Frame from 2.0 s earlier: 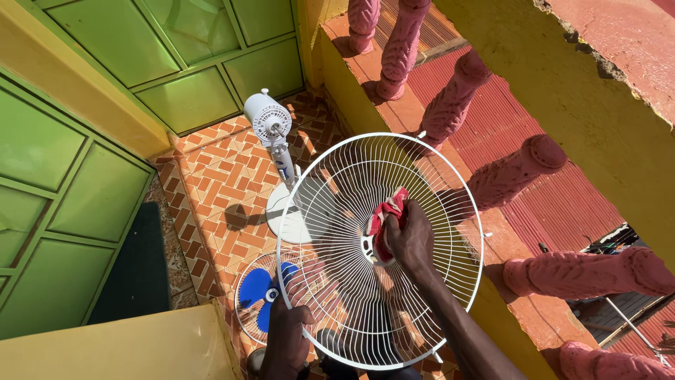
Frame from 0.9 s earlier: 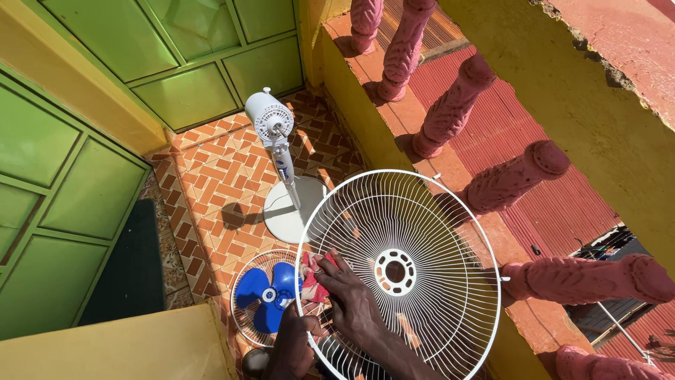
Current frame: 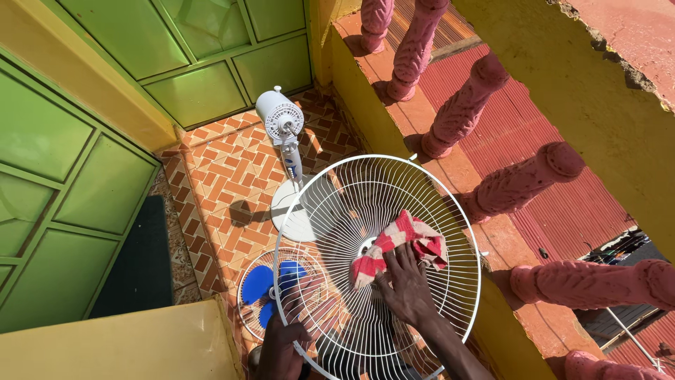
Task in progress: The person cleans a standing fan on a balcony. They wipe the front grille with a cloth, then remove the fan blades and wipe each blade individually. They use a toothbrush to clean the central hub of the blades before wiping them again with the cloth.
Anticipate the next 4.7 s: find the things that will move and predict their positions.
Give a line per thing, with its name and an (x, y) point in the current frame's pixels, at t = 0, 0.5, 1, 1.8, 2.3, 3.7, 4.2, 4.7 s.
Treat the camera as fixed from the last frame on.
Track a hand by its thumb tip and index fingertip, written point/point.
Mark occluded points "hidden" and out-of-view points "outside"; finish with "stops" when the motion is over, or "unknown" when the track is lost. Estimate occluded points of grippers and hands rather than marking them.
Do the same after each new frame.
white wire fan grille: (376, 262) (377, 262) (381, 261) (355, 264) (355, 243) (373, 246) (384, 249) (399, 264)
red and white striped cloth: (401, 245) (375, 258) (365, 285) (402, 221) (418, 227) (389, 270) (364, 255) (427, 191)
left hand: (304, 332)/(306, 291) (302, 333)/(307, 291) (305, 328)/(311, 288) (282, 302)/(279, 273) (265, 271)/(274, 252) (285, 276)/(298, 261) (287, 276)/(312, 259) (319, 285)/(321, 263)
right hand: (366, 276)/(376, 254) (350, 290)/(349, 269) (340, 331)/(347, 294) (405, 266)/(408, 238) (410, 263)/(400, 231) (392, 284)/(411, 266) (368, 287)/(365, 263) (412, 206)/(429, 192)

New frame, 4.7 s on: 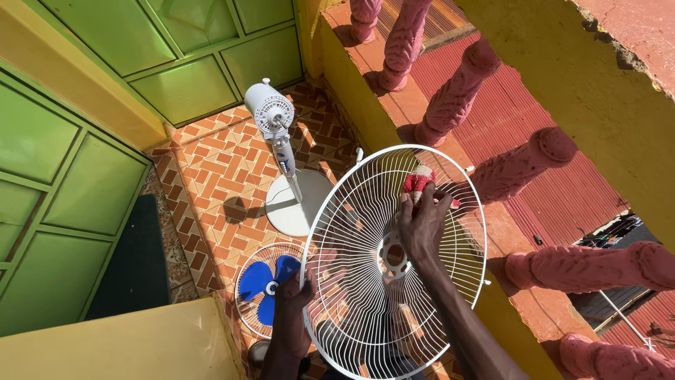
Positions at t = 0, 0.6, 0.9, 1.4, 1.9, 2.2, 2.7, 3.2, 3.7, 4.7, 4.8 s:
white wire fan grille: (394, 258) (372, 220) (353, 223) (353, 218) (357, 234) (343, 262) (331, 270) (295, 250) (272, 244) (240, 256) (243, 259)
red and white striped cloth: (421, 185) (374, 239) (421, 225) (431, 258) (323, 237) (352, 202) (342, 249) (364, 275) (361, 272) (344, 263) (339, 275)
left hand: (314, 281)/(316, 259) (385, 286)/(351, 242) (281, 262)/(264, 252) (228, 260)/(259, 242) (299, 273)/(306, 263) (310, 286)/(329, 278) (318, 295)/(329, 292) (344, 313)/(332, 295) (233, 312)/(245, 306) (234, 320)/(242, 311) (238, 319)/(248, 308)
right hand: (407, 200)/(424, 186) (365, 231)/(365, 224) (443, 209)/(425, 206) (461, 206)/(440, 222) (326, 282)/(327, 242) (355, 208)/(359, 181) (349, 268)/(342, 267) (353, 271)/(370, 273) (351, 244)/(364, 250) (337, 252)/(334, 257) (333, 269)/(328, 271)

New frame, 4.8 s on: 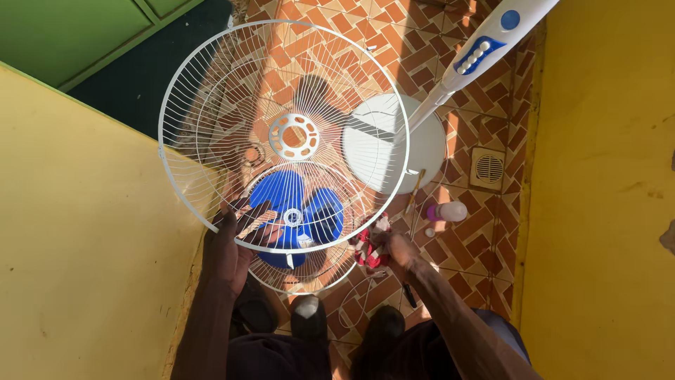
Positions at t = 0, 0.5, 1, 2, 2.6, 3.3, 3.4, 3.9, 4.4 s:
white wire fan grille: (290, 137) (285, 158) (284, 163) (413, 87) outside outside outside outside outside
red and white striped cloth: (371, 244) (356, 221) (353, 223) hidden hidden hidden hidden hidden hidden
white plastic locking nut: hidden hidden (305, 233) (498, 219) (647, 175) outside outside outside (626, 89)
left hand: (229, 209)/(251, 204) (238, 211)/(254, 204) (241, 214)/(255, 207) (257, 110)/(272, 111) outside outside outside outside (460, 29)/(456, 5)
right hand: (379, 237)/(370, 234) (329, 238)/(333, 214) (310, 217)/(294, 218) (501, 195)/(496, 181) outside outside outside outside (671, 59)/(658, 49)

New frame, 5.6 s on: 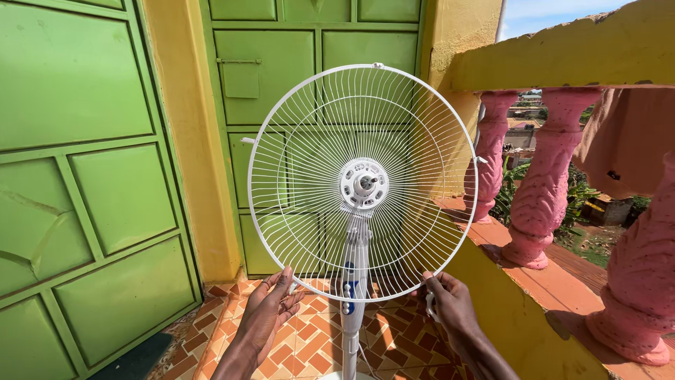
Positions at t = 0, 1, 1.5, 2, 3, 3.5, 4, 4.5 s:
white plastic locking nut: (432, 305) (444, 294) (375, 329) (354, 353) (402, 317) (418, 304) (399, 245) (396, 182)
left hand: (286, 271)/(294, 277) (261, 220)/(273, 222) (291, 282)/(294, 285) (284, 268)/(299, 270) (304, 267)/(320, 271) (304, 267)/(319, 271) (310, 268)/(324, 268) (312, 265)/(327, 265)
right hand: (426, 273)/(420, 286) (440, 259)/(434, 275) (372, 293)/(362, 306) (355, 297)/(333, 323) (396, 285)/(391, 304) (416, 303)/(412, 288) (399, 242)/(404, 248) (382, 194)/(396, 169)

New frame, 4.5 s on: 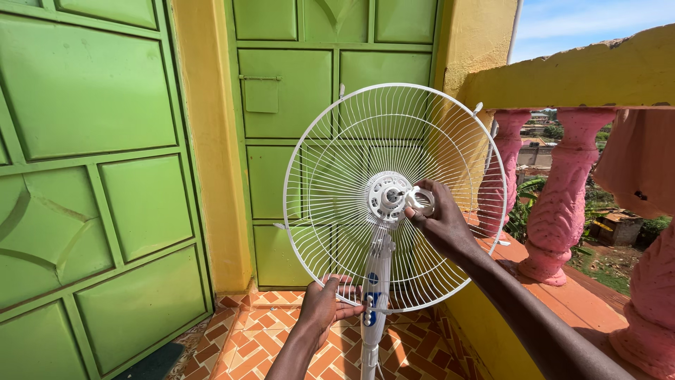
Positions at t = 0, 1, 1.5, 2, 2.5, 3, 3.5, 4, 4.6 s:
white plastic locking nut: (420, 201) (389, 198) (385, 198) (387, 198) (385, 198) (384, 197) (390, 201) (389, 200) (400, 196)
left hand: (334, 279)/(348, 280) (337, 280)/(346, 276) (335, 281)/(346, 276) (333, 282)/(346, 278) (336, 283)/(346, 277) (335, 280)/(344, 274) (337, 284)/(344, 275) (341, 287)/(340, 271) (348, 284)/(345, 267)
right hand: (407, 212)/(420, 187) (398, 211)/(381, 184) (379, 200)/(394, 182) (387, 212)/(405, 191) (377, 195)/(400, 192) (384, 208)/(400, 190) (385, 199)/(407, 197) (386, 206)/(400, 187) (401, 189)/(415, 201)

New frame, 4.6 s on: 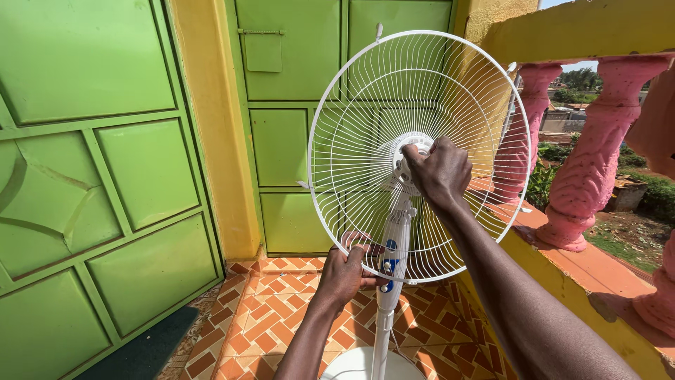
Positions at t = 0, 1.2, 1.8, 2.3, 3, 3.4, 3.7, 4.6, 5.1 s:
white plastic locking nut: (413, 157) (420, 161) stops
left hand: (358, 247)/(355, 231) (361, 263)/(362, 219) (364, 264)/(359, 221) (364, 267)/(363, 217) (364, 265)/(364, 216) (362, 264)/(361, 217) (363, 265)/(361, 217) (364, 264)/(364, 215) (364, 257)/(363, 216)
right hand: (414, 149)/(429, 162) (412, 161)/(432, 150) (417, 181)/(418, 150) (418, 186)/(421, 150) (413, 165)/(440, 154) (414, 174)/(427, 150) (415, 182)/(419, 151) (416, 181)/(428, 150) (414, 178)/(428, 147)

